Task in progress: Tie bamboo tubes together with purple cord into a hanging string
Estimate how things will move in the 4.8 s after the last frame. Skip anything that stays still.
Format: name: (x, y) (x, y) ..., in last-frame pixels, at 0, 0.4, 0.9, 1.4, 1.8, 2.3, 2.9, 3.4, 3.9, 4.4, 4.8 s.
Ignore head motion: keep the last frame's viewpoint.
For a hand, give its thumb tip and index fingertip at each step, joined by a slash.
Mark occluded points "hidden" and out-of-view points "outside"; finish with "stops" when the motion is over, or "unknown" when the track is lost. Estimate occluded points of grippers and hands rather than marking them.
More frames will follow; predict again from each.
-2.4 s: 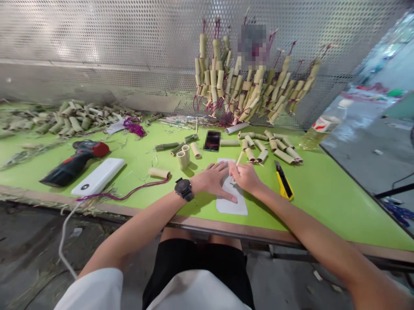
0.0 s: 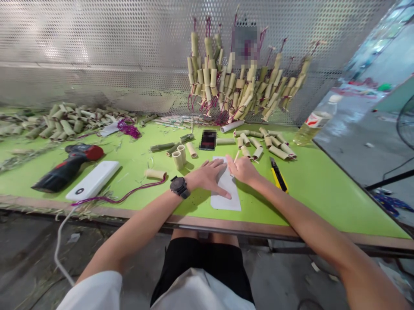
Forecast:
thin bamboo stick: (235, 158) (230, 175) (228, 174) (248, 157) (255, 170) (253, 176) stops
yellow and black utility knife: (278, 176) (278, 176) (278, 176) (278, 176) (278, 176) (289, 177) (262, 197) (261, 194) (262, 191) (260, 191) (260, 189)
left hand: (230, 198)/(230, 164) (231, 198)/(229, 165) (232, 199)/(230, 166) (231, 192)/(229, 169) (249, 173)/(245, 177) (235, 175)/(240, 177) (235, 180)/(234, 183) (235, 178)/(241, 177) (233, 178)/(243, 175) (234, 178)/(242, 178) (235, 178)/(241, 178)
right hand: (220, 163)/(231, 180) (217, 168)/(230, 183) (217, 167)/(229, 182) (235, 154)/(237, 166) (262, 165)/(260, 168) (277, 179)/(279, 182) (260, 203)/(258, 185) (256, 205)/(254, 184) (260, 205)/(255, 184) (258, 201)/(255, 183) (258, 193)/(255, 182)

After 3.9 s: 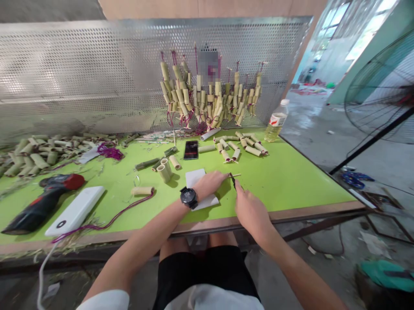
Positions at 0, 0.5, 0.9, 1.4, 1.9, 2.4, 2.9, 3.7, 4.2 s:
left hand: (218, 180)/(227, 176) (218, 181)/(226, 179) (219, 180)/(225, 179) (220, 179)/(225, 180) (219, 179)/(224, 180) (222, 176)/(222, 179) (226, 175)/(226, 179) (226, 174)/(226, 179) (219, 180)/(221, 184)
right hand: (243, 199)/(237, 181) (241, 196)/(237, 181) (239, 189)/(237, 180) (240, 190)/(238, 181) (242, 194)/(238, 184) (245, 190)/(244, 180) (248, 193)/(246, 181) (245, 192)/(244, 180) (240, 194)/(238, 184)

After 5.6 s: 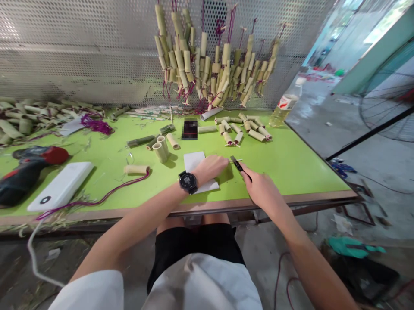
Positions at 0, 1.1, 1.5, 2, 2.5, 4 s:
thin bamboo stick: (235, 161) (242, 157) (243, 156) (242, 154) (238, 158) (235, 161)
yellow and black utility knife: (241, 170) (252, 171) (253, 171) (249, 172) (244, 172) (240, 170)
left hand: (218, 164)/(222, 166) (230, 161)/(229, 161) (231, 159)/(228, 160) (229, 160)/(228, 160) (223, 163)/(223, 165) (220, 165)/(224, 167)
right hand: (244, 173)/(240, 164) (253, 175)/(250, 165) (254, 176)/(250, 166) (250, 178)/(249, 167) (247, 178)/(244, 167) (243, 175)/(239, 166)

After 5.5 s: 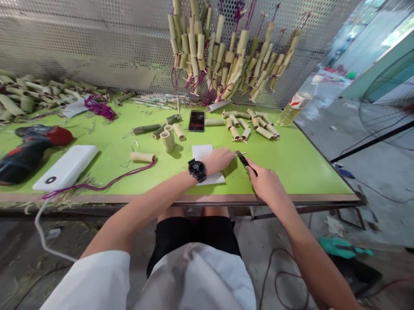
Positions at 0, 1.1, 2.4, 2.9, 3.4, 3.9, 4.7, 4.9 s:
yellow and black utility knife: (246, 164) (244, 165) (243, 161) (243, 162) (243, 162) (243, 161) (243, 161) (240, 157)
right hand: (249, 169)/(244, 160) (247, 171)/(245, 162) (244, 165)/(241, 156) (245, 167)/(243, 158) (245, 167)/(242, 159) (245, 166)/(242, 158) (244, 164)/(241, 156) (243, 162)/(239, 153)

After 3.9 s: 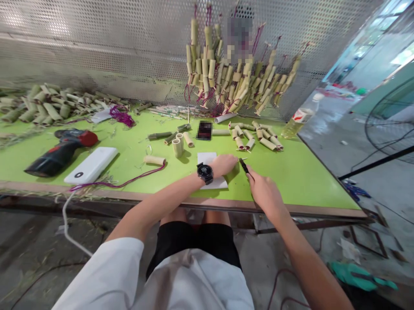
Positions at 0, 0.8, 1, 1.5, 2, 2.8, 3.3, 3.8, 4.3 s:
thin bamboo stick: (243, 160) (241, 159) (241, 158) (240, 157) (241, 158) (238, 157) (242, 153) (233, 138) (218, 140)
yellow and black utility knife: (246, 170) (246, 170) (243, 166) (242, 164) (244, 166) (242, 163) (246, 166) (254, 162) hidden
right hand: (248, 174)/(245, 167) (246, 173)/(244, 165) (246, 170)/(243, 162) (245, 170)/(242, 161) (245, 169)/(242, 161) (243, 165)/(240, 157) (247, 169)/(247, 162) (253, 160)/(255, 159) (222, 132)/(226, 147)

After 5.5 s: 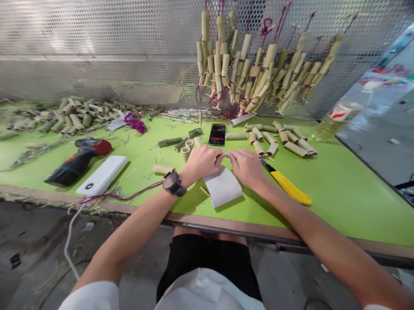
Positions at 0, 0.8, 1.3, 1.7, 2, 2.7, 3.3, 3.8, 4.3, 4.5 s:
white sandpaper sheet: (223, 186) (223, 186) (223, 186) (223, 186) (223, 186) (223, 186) (216, 175) (229, 153) (227, 166) (232, 165)
thin bamboo stick: (225, 154) (226, 155) (227, 153) (226, 153) (226, 155) (219, 144) (216, 143) (213, 143) (215, 152) (215, 155)
left hand: (223, 155)/(217, 159) (225, 155)/(223, 156) (225, 154)/(222, 156) (223, 153)/(220, 159) (221, 155)/(219, 161) (218, 145)/(217, 148) (217, 154)/(215, 156) (222, 146)/(215, 151) unknown
right hand: (229, 155)/(225, 157) (230, 156)/(225, 158) (229, 155)/(226, 152) (229, 155)/(226, 154) (227, 156)/(223, 157) (228, 154)/(224, 157) (225, 167)/(220, 172) (237, 146)/(233, 149) (230, 157)/(228, 161) (234, 155)/(231, 157)

